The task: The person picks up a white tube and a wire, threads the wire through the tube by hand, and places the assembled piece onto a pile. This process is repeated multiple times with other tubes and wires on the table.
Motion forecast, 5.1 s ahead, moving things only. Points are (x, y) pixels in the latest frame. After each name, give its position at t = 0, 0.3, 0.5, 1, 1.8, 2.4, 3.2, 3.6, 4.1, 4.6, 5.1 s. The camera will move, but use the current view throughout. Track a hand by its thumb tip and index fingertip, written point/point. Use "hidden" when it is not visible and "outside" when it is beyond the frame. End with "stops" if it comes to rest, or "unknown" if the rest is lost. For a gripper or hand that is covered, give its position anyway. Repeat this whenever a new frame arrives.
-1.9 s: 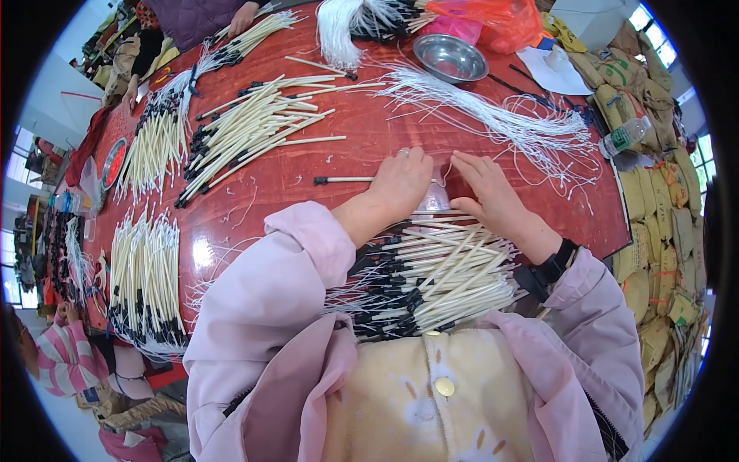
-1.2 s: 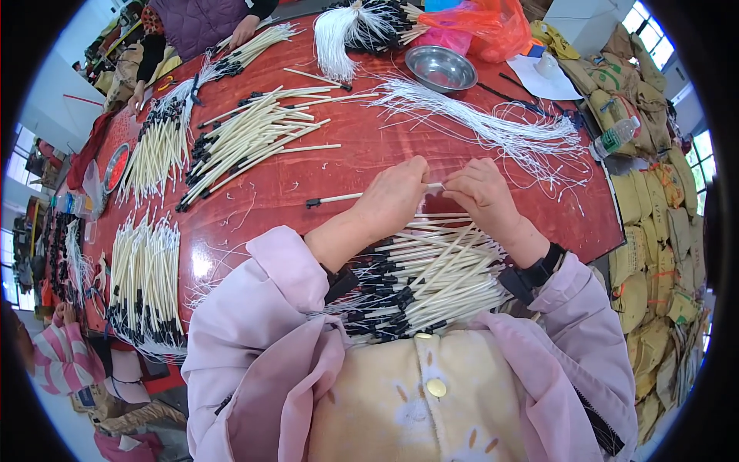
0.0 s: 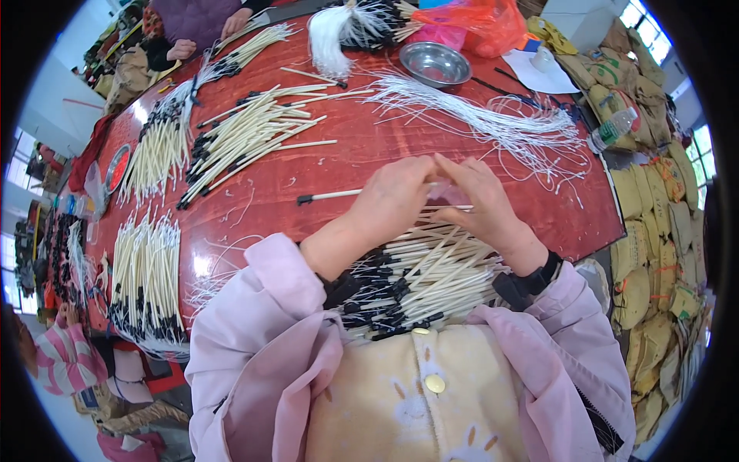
white tube with black tip: (367, 192) (368, 196) (370, 199) (368, 195) (364, 193) (366, 200) (411, 231) (435, 207) hidden hidden hidden
thin white wire: hidden hidden (443, 184) (442, 193) hidden hidden (269, 258) (303, 235) hidden hidden hidden
thin white wire: hidden hidden hidden hidden hidden hidden hidden hidden hidden (420, 121) (427, 145)
left hand: (434, 187)/(432, 179) (423, 186)/(421, 179) (424, 187)/(425, 179) (425, 196)/(432, 187) (425, 198)/(431, 191) (411, 204)/(415, 174) (138, 249)/(138, 243) (158, 294)/(153, 286) (413, 223)/(410, 208) (420, 233)/(411, 229) (413, 168)/(413, 155)
right hand: (439, 205)/(438, 167) (445, 200)/(448, 171) (449, 195)/(447, 180) (450, 198)/(445, 190) (445, 204)/(443, 198) (441, 207)/(441, 199) (481, 229)/(484, 216) (496, 243)/(493, 218) (454, 153)/(451, 130) (446, 167)/(453, 141) (451, 188)/(453, 160)

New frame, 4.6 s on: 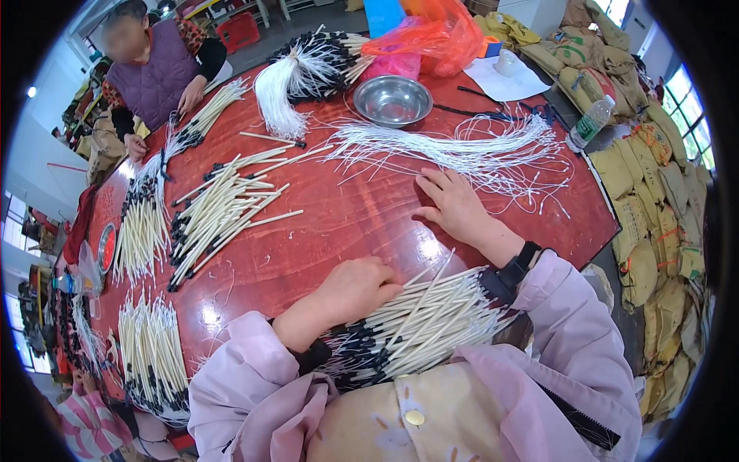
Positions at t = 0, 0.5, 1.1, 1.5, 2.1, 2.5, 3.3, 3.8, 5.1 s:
white tube with black tip: hidden hidden hidden hidden hidden hidden (230, 261) (225, 298) (231, 292)
thin white wire: (387, 167) (398, 191) (413, 209) (410, 212) (374, 230) (358, 241) (347, 244) stops
left hand: (400, 290)/(393, 286) (386, 220)/(385, 206) (400, 209)/(401, 196) (393, 200)/(386, 195) (327, 249)/(317, 251) (304, 257)/(294, 263) (259, 243)/(256, 237) (262, 278)/(259, 274) (266, 273)/(263, 268)
right hand: (421, 210)/(424, 181) (428, 233)/(427, 202) (434, 246)/(429, 218) (438, 244)/(432, 218) (428, 249)/(419, 206) (432, 253)/(416, 216) (427, 252)/(419, 217) stops

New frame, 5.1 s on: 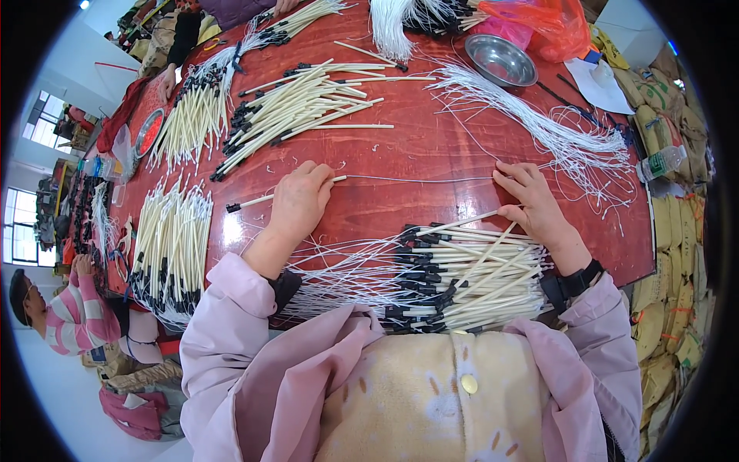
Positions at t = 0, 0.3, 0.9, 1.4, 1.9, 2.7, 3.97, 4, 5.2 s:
white tube with black tip: (285, 194) (285, 194) (371, 174) (427, 175) (424, 181) (421, 182) (425, 183) (424, 183) (421, 190)
thin white wire: (420, 180) (419, 180) (458, 172) (471, 178) (484, 186) (484, 186) hidden hidden hidden
left hand: (330, 183)/(329, 177) (329, 183)/(327, 177) (416, 177)/(417, 172) (382, 172)/(375, 153) (430, 183)/(434, 178) (428, 182)/(428, 178) (441, 183)/(441, 179) (440, 183)/(441, 179) (368, 195)/(369, 190)
right hand: (498, 215)/(497, 174) (497, 215)/(497, 174) (488, 217)/(491, 170) (485, 191)/(477, 149) (498, 199)/(480, 169) (498, 208)/(494, 177) (491, 220)/(486, 188) (490, 220)/(484, 187) (465, 206)/(455, 173)

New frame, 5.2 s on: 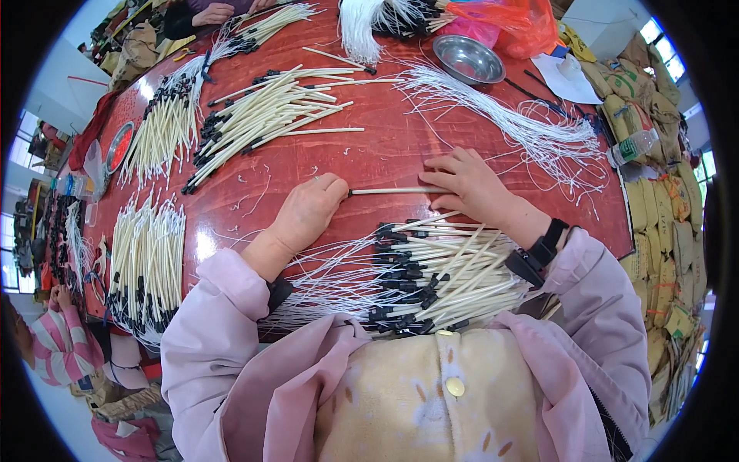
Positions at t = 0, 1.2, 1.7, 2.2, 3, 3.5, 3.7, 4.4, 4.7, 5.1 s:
white tube with black tip: (395, 191) (399, 217) (393, 216) (396, 206) (404, 218) (398, 214) (401, 214) (405, 221) (408, 223) (430, 217)
thin white wire: hidden hidden hidden hidden hidden hidden (476, 194) (427, 216) (405, 226) (368, 243)
left hand: (342, 199)/(342, 194) (362, 251)/(359, 238) (347, 243)/(342, 237) (338, 238)/(340, 227) (332, 245)/(336, 234) (332, 243)/(336, 233) (331, 246)/(336, 234) (332, 245)/(336, 234) (339, 243)/(341, 237) (358, 247)/(362, 244)
right hand: (439, 203)/(427, 171) (430, 207)/(431, 201) (425, 211)/(426, 205) (458, 208)/(451, 168) (475, 203)/(470, 189) (476, 212)/(473, 186) (479, 208)/(478, 190) (476, 212)/(475, 202) (476, 219)/(479, 203) (470, 232)/(473, 216)

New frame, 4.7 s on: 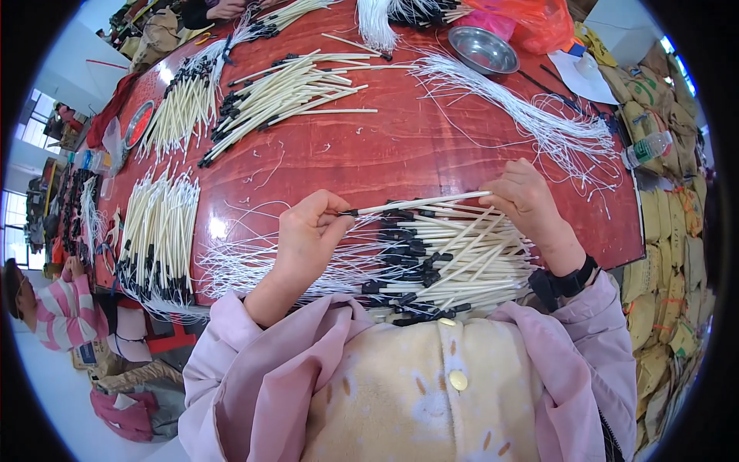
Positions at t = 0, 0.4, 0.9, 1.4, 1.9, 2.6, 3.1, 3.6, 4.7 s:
white tube with black tip: (416, 203) (437, 198) (439, 200) (443, 196) hidden hidden hidden hidden hidden
white tube with black tip: (329, 112) (329, 112) (329, 112) (329, 112) (329, 112) (329, 112) (329, 112) (327, 118) (346, 141)
thin white wire: (411, 203) (373, 217) (367, 217) (295, 228) hidden hidden hidden hidden hidden
thin white wire: (460, 131) (460, 131) (460, 131) (460, 131) (462, 114) (463, 139) (424, 160) stops
left hand: (346, 218)/(348, 212) (364, 221)/(367, 218) (344, 217)/(349, 212) (198, 240)/(190, 230) (453, 230)/(451, 207) (452, 150)/(449, 141) (368, 167)/(358, 169) (360, 116)/(355, 108) (379, 144)/(386, 138)
right hand: (484, 203)/(487, 187) (476, 214)/(480, 199) (485, 217)/(480, 203) (502, 226)/(499, 199) (481, 176)/(483, 142) (487, 202)/(490, 165) (494, 204)/(496, 166) (494, 204)/(498, 169) (496, 198)/(498, 169)

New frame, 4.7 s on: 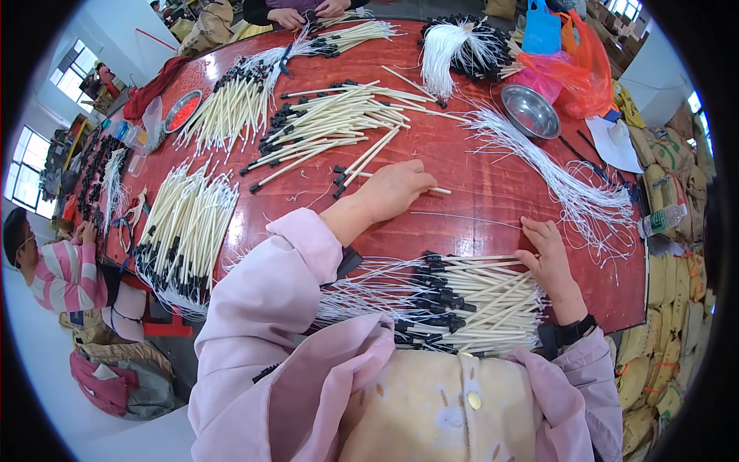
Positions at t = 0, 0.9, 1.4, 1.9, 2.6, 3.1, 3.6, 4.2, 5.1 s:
white tube with black tip: (393, 181) (343, 212) (349, 216) (384, 212) (427, 207) (442, 214) (441, 214) (440, 208) (440, 208)
thin white wire: (464, 217) (460, 216) (463, 215) (463, 213) (492, 219) (499, 225) (500, 224) hidden hidden
left hand: (422, 189)/(428, 184) (375, 210)/(376, 205) (378, 214)/(380, 209) unknown
right hand: (518, 256)/(525, 229) (516, 255)/(523, 226) (514, 256)/(522, 227) (513, 258)/(522, 228) (496, 265)/(506, 223) (499, 237)/(500, 200) (509, 253)/(507, 215) (501, 251)/(500, 215) (478, 220)/(476, 210)

